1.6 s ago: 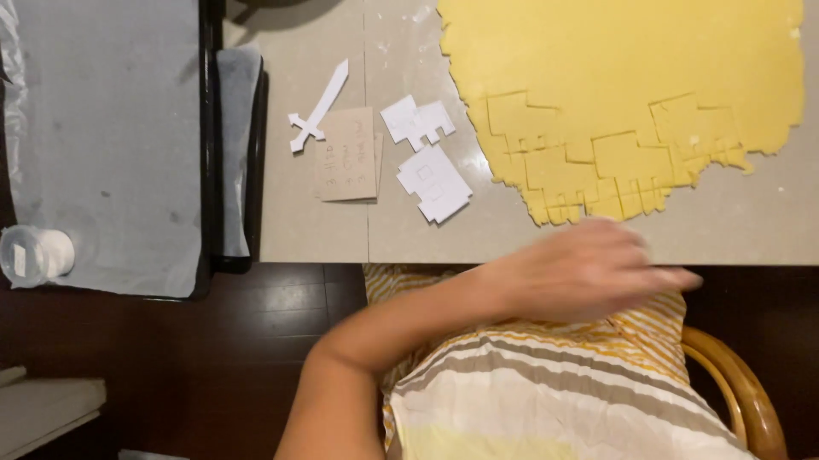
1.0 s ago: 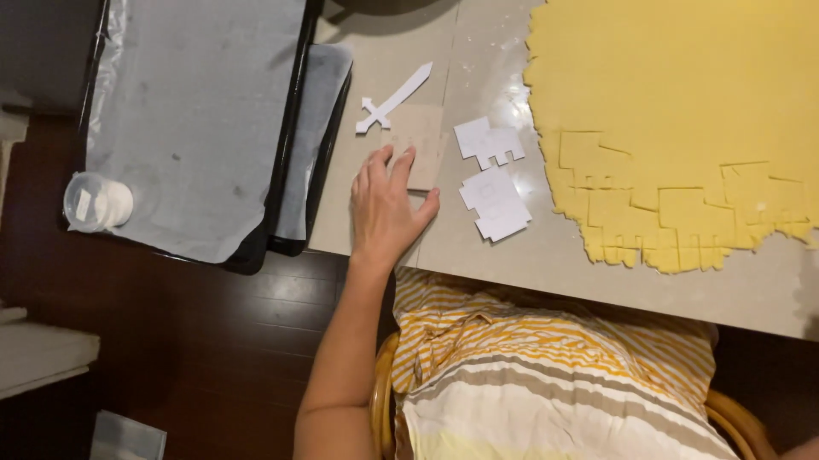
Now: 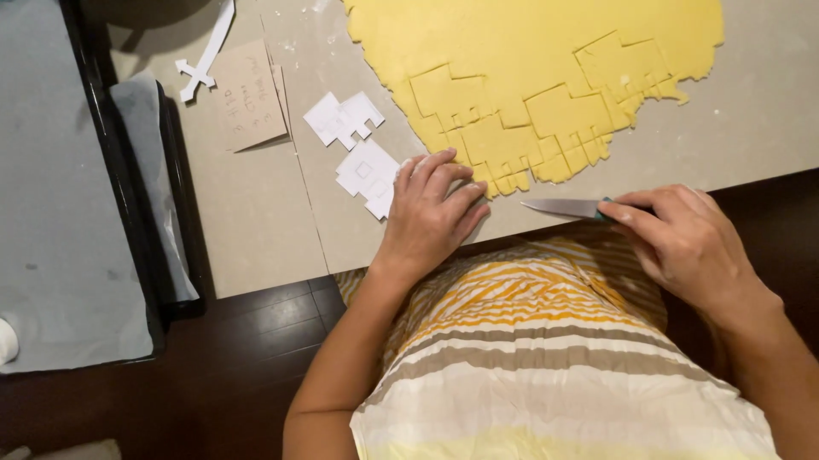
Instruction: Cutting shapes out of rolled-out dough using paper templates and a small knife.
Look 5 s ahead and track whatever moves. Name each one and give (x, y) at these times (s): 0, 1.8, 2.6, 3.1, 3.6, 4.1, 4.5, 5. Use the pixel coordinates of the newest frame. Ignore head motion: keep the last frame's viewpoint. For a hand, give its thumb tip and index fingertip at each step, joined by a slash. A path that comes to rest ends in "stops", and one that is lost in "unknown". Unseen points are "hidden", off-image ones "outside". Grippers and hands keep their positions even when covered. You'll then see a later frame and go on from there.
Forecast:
small knife with green handle: (596, 210) (581, 205) (560, 182) (631, 193) (599, 160) (622, 180) (635, 167) (634, 175)
bunch of yellow dough scraps: hidden hidden (501, 152) (508, 170) (530, 157) (551, 144) (559, 147) (569, 152)
left hand: (485, 208)/(481, 189) outside (484, 202)/(490, 165) (496, 202)/(509, 184) (531, 190)/(535, 159) (541, 190)/(540, 172) (544, 185)/(541, 163) (559, 194)/(561, 164)
right hand: (623, 233)/(607, 208) (620, 227)/(591, 203) (586, 200)/(565, 179) (665, 214)/(638, 188) (624, 175)/(604, 161) (657, 198)/(633, 179) (663, 184)/(645, 169) (665, 191)/(644, 173)

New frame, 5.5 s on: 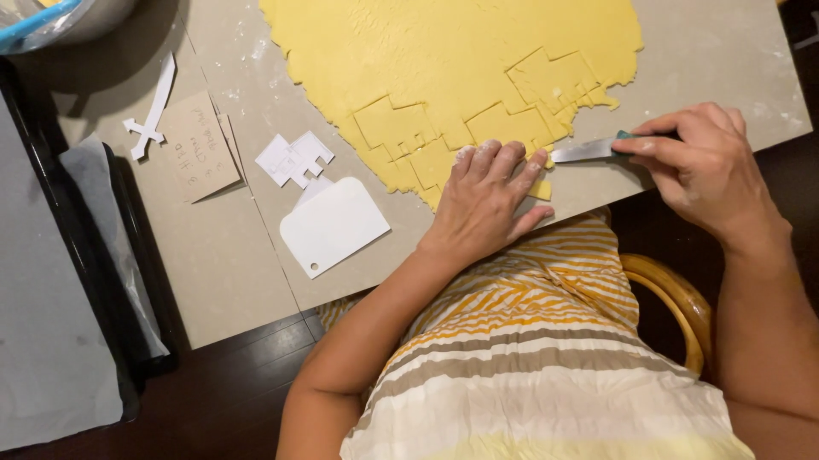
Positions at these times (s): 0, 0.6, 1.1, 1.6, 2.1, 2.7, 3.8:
small knife with green handle: (617, 146) (640, 178) (589, 163) (581, 146) (574, 162) (616, 164) (684, 141)
bunch of yellow dough scraps: (540, 189) (540, 189) (540, 189) (513, 187) (531, 194) (542, 199) hidden
left hand: (548, 211)/(541, 153) (536, 199)/(547, 172) (479, 221)/(481, 192) (500, 202)/(496, 183) (521, 205)/(529, 168) (540, 198)/(551, 168) (544, 186)/(539, 182)
right hand: (643, 158)/(621, 146) (675, 189)/(650, 170) (629, 175)/(598, 164) (611, 161)/(586, 147) (609, 173)/(580, 161) (655, 168)/(628, 155) (709, 151)/(705, 136)

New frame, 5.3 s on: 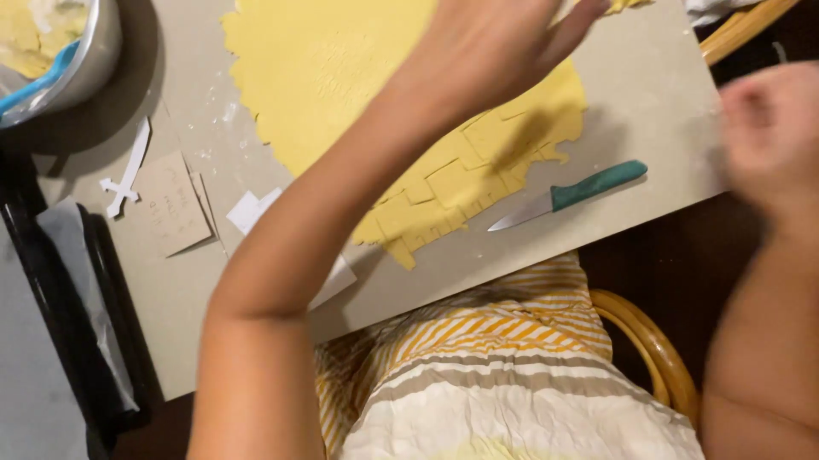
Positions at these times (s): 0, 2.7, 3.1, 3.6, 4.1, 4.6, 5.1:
small knife with green handle: (558, 198) (542, 236) (546, 237) (570, 229) (556, 224) (568, 218) (564, 224)
right hand: (692, 115)/(707, 120) (566, 274)/(563, 241) (564, 272)/(564, 239) (589, 266)/(591, 232) (573, 260)/(574, 228) (587, 256)/(591, 223) (588, 261)/(588, 230)

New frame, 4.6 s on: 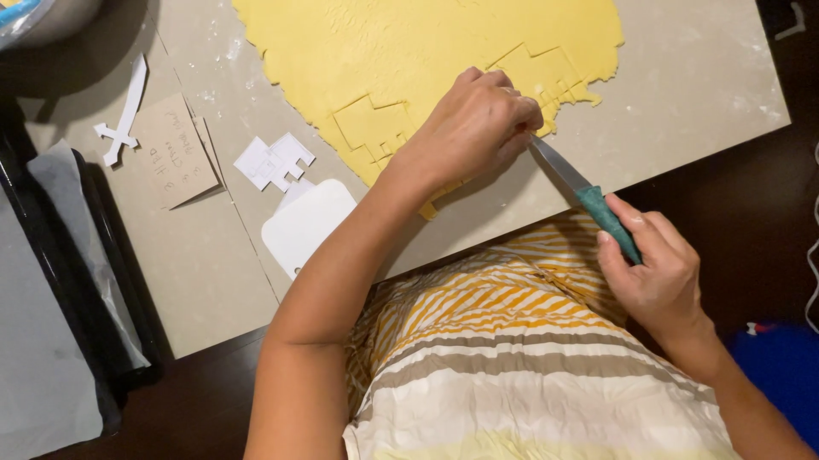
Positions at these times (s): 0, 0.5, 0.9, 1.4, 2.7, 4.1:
small knife with green handle: (586, 194) (582, 200) (609, 198) (635, 183) (625, 196) (624, 162)
left hand: (523, 138)/(522, 134) (520, 153)/(517, 143) (519, 134)/(508, 141) (532, 129)/(517, 129) (479, 105)/(494, 80) unknown
right hand: (607, 232)/(613, 197) (608, 237)/(610, 205) (634, 233)/(639, 204) (660, 219)/(666, 190) (647, 225)/(651, 195) (651, 196)/(656, 166)

